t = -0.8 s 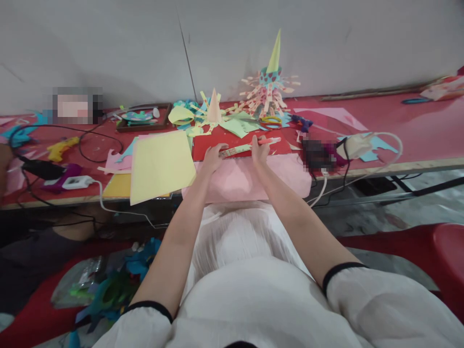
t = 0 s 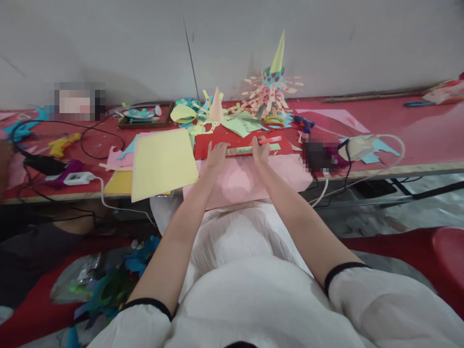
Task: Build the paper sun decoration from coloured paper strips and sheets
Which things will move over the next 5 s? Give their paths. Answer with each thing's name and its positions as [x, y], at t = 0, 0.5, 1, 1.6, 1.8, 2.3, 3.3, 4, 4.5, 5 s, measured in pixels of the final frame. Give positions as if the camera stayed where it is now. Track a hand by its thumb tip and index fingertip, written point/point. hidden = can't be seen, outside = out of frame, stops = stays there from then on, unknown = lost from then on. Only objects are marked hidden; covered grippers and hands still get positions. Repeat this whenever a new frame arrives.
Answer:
pink pen: [268, 140] [264, 141] [263, 140] [256, 141] stops
left hand: [219, 153]/[230, 146] [226, 153]/[231, 147] stops
right hand: [256, 137]/[257, 143] [252, 137]/[254, 144] [248, 136]/[251, 143] [240, 137]/[244, 147] [243, 136]/[247, 145] [238, 139]/[243, 148] [240, 142]/[246, 147] stops

